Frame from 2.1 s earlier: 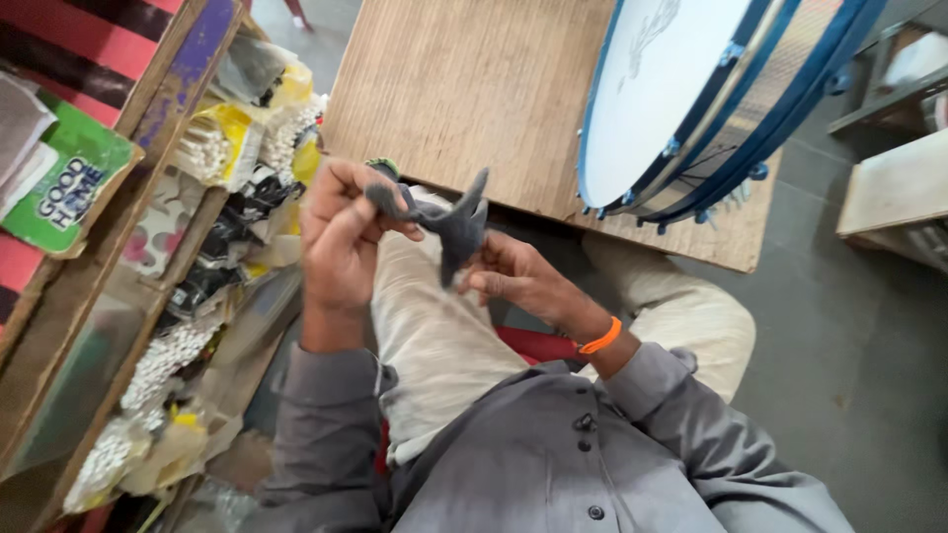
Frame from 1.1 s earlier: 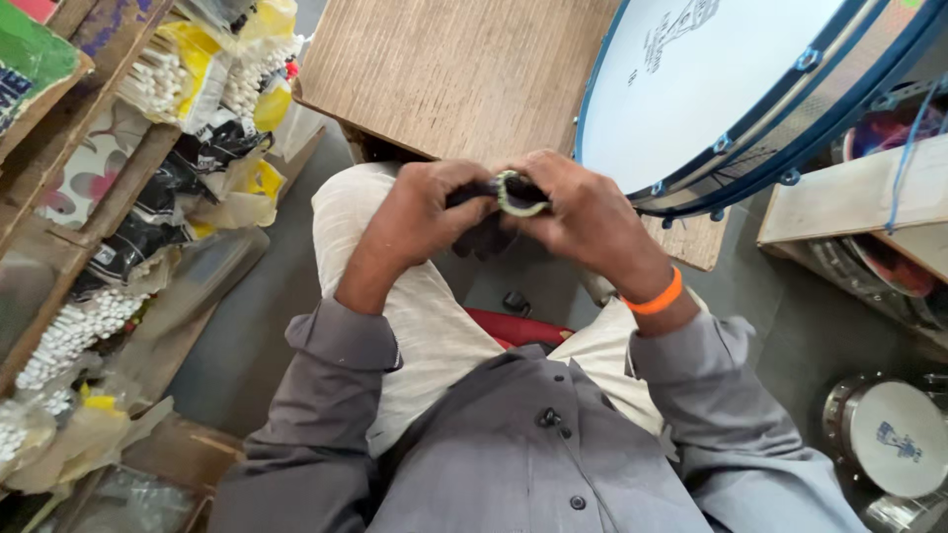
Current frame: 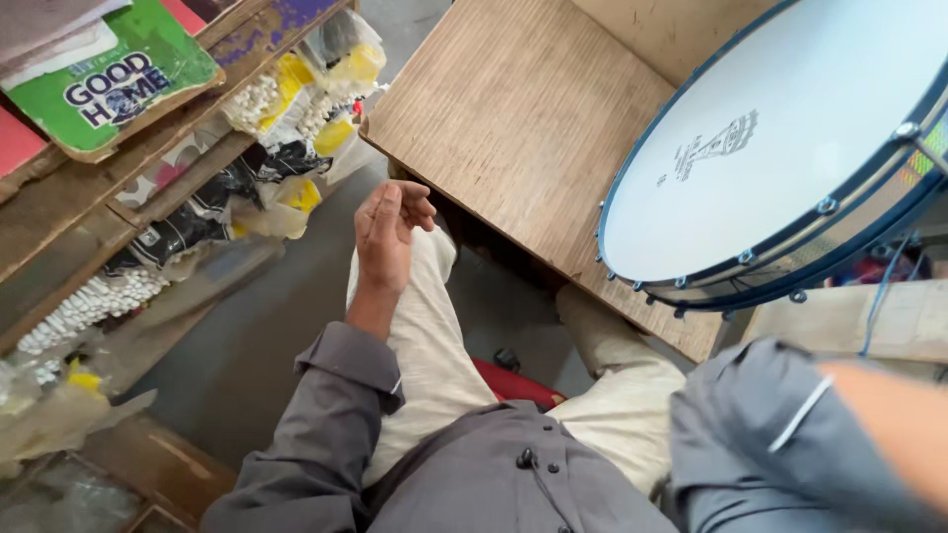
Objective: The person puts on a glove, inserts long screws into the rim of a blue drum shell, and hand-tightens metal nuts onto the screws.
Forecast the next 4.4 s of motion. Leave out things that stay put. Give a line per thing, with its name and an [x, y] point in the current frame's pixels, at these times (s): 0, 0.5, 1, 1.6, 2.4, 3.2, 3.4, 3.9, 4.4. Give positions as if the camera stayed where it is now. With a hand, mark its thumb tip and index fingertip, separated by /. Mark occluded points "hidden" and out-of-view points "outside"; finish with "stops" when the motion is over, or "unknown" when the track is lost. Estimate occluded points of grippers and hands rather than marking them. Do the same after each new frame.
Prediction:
dark gray knit glove with green cuff: hidden [504, 308] [568, 329] [558, 303] [536, 305] [538, 321] [546, 306] [549, 318] [557, 325]
left hand: [390, 190]/[421, 193] [406, 193]/[428, 192] [525, 300]/[536, 291] [559, 318]/[542, 317] [540, 310]/[530, 307] [558, 342]/[561, 334] [564, 359]/[569, 351] [562, 378]/[574, 372] [564, 397]/[573, 393]
right hand: [636, 235]/[659, 212] [547, 325]/[547, 312] [611, 330]/[596, 301] [554, 325]/[565, 311] [558, 344]/[542, 321] [538, 334]/[528, 329] [570, 327]/[559, 300] [570, 318]/[553, 309] [571, 320]/[558, 309]

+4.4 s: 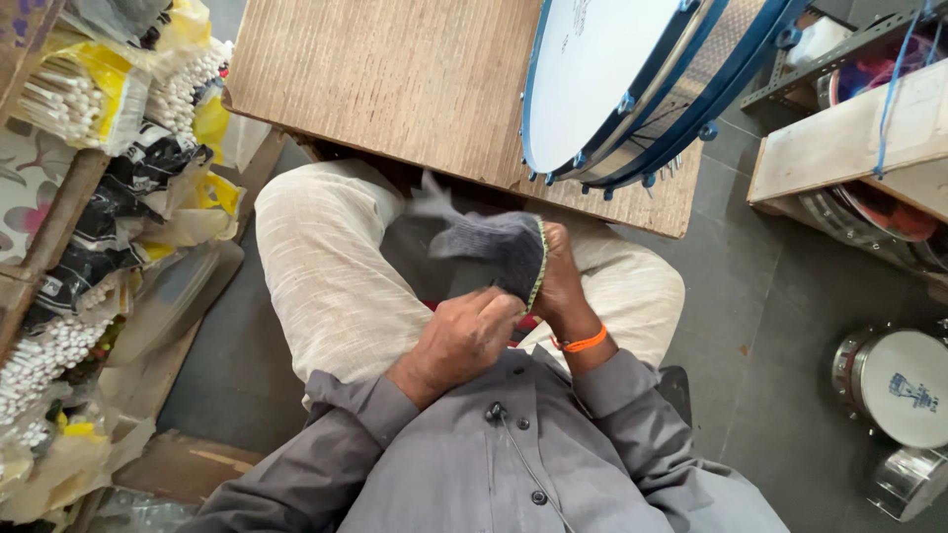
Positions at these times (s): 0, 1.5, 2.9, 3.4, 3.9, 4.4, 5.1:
dark gray knit glove with green cuff: [489, 244] [465, 182] [459, 262] [433, 241] [425, 174] [450, 184] [436, 254]
left hand: [513, 315]/[518, 308] [483, 296]/[455, 264] [403, 264]/[380, 256] [353, 199]/[360, 204] [478, 290]/[454, 259] [498, 312]/[494, 305] [394, 240]/[405, 163]
right hand: [509, 231]/[493, 225] [502, 231]/[474, 186] [501, 232]/[409, 168] [418, 208]/[350, 159] [489, 168]/[435, 126] [427, 85]/[365, 40] [426, 242]/[398, 230]

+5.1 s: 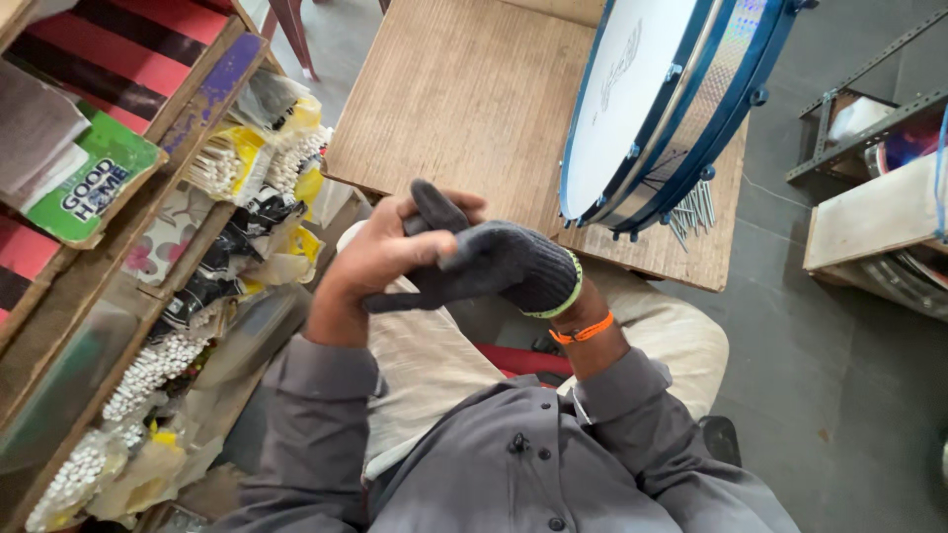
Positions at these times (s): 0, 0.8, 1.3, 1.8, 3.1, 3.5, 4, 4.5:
dark gray knit glove with green cuff: [486, 264] [479, 250] [489, 207] [490, 189] [588, 234] [511, 163] [494, 167] [507, 205]
left hand: [454, 243]/[463, 192] [462, 181]/[452, 166] [503, 259]/[483, 237] [543, 306]/[538, 295] [584, 412]/[593, 384] [555, 299]/[531, 250] [496, 240]/[496, 235] [533, 308]/[538, 305]
right hand: [477, 256]/[455, 247] [514, 249]/[488, 223] [491, 174]/[444, 149] [496, 125]/[456, 93] [568, 180]/[510, 118] [453, 126]/[489, 57] [442, 140]/[447, 68] [471, 191]/[423, 162]

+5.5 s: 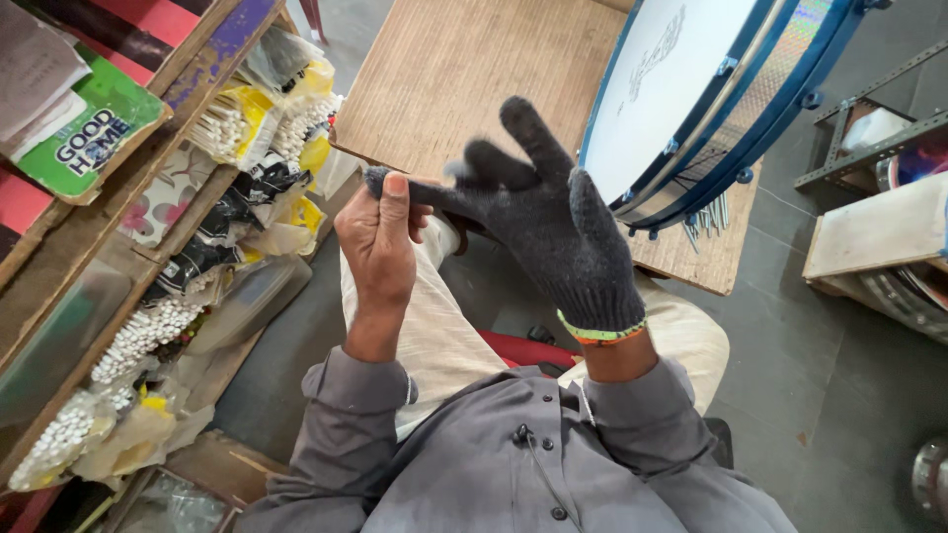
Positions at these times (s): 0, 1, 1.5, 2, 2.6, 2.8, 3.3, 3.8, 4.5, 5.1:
dark gray knit glove with green cuff: [551, 227] [545, 239] [562, 252] [589, 221] [608, 209] [599, 212] [601, 199] [542, 179] [542, 145] [519, 148]
left hand: [393, 177]/[427, 195] [414, 198]/[428, 227] [515, 202]/[518, 186] [516, 229]/[510, 248] [568, 255]/[564, 231] [565, 241]/[568, 224] [565, 310]/[564, 278] [476, 285]/[475, 270] [548, 275]/[534, 233] [501, 251]/[512, 251]
right hand: [587, 177]/[513, 120] [661, 200]/[542, 122] [654, 197]/[540, 137] [710, 168]/[613, 81] [716, 158]/[628, 80] [695, 167]/[618, 92] [706, 154]/[626, 100] [621, 117]/[563, 58] [608, 64]/[548, 4] [514, 64]/[490, 8]

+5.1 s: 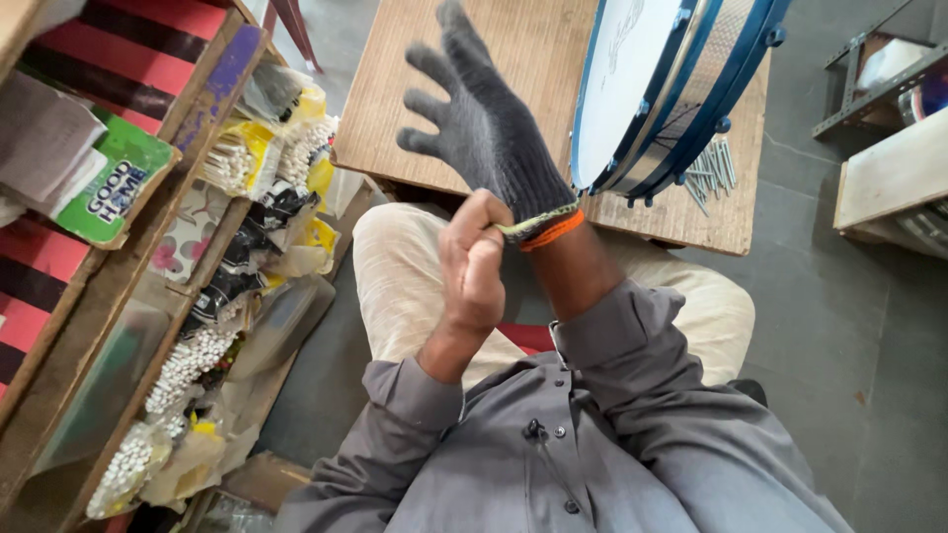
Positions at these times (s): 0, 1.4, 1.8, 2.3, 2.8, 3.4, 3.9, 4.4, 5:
dark gray knit glove with green cuff: [490, 133] [531, 168] [512, 173] [554, 210] outside [772, 202] [747, 206] [844, 284] [849, 215]
long silver screw: hidden hidden hidden hidden hidden hidden hidden [744, 236] [639, 95]
left hand: [489, 234]/[500, 233] [591, 266]/[580, 238] [585, 249]/[584, 238] [618, 347]/[628, 318] [553, 212]/[552, 201] [551, 216]/[550, 205] [567, 193]/[567, 183] [725, 246]/[730, 223] [595, 96]/[593, 87]
right hand: [469, 54]/[446, 10] [474, 190]/[472, 126] [455, 193]/[441, 127] [493, 167]/[484, 151] outside [734, 189]/[736, 179] [727, 177]/[726, 175] [753, 247]/[766, 227] [791, 155]/[846, 103]

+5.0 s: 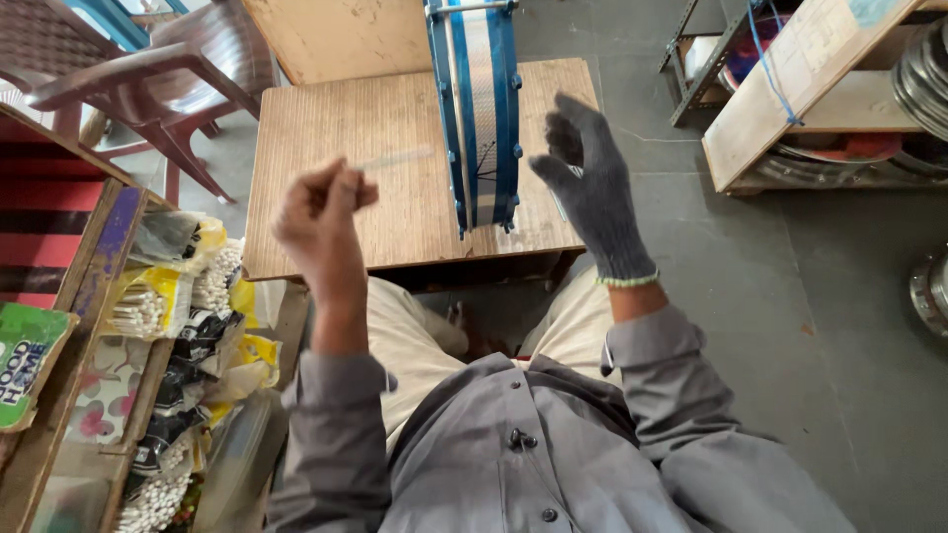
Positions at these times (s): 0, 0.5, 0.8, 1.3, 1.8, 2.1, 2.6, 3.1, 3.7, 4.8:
dark gray knit glove with green cuff: [595, 190] [550, 182] [543, 181] [543, 187] [539, 188] [539, 189] [535, 190] [534, 192] [527, 188] [609, 140]
blue drum with white head: [477, 92] [471, 97] [463, 95] [466, 102] [465, 105] [463, 103] [461, 105] [461, 104] [453, 101] [425, 78]
long silver screw: [391, 158] [395, 105] [390, 107] [391, 113] [442, 101] [462, 103] [462, 98] [462, 99] [458, 100] [426, 75]
left hand: [352, 174]/[350, 166] [350, 112]/[349, 104] [347, 116]/[344, 108] [345, 117]/[340, 109] [397, 107]/[394, 98] [418, 98]/[416, 93] [417, 101]/[416, 96] [416, 101]/[416, 99] [436, 133]/[410, 91] [424, 88]/[374, 62]
right hand: [526, 160]/[548, 107] [488, 154]/[488, 137] [482, 156]/[486, 137] [481, 160]/[488, 138] [479, 159]/[486, 137] [476, 159]/[484, 139] [475, 161]/[485, 145] [475, 162]/[484, 145] [471, 159]/[472, 135] [576, 131]/[584, 131]

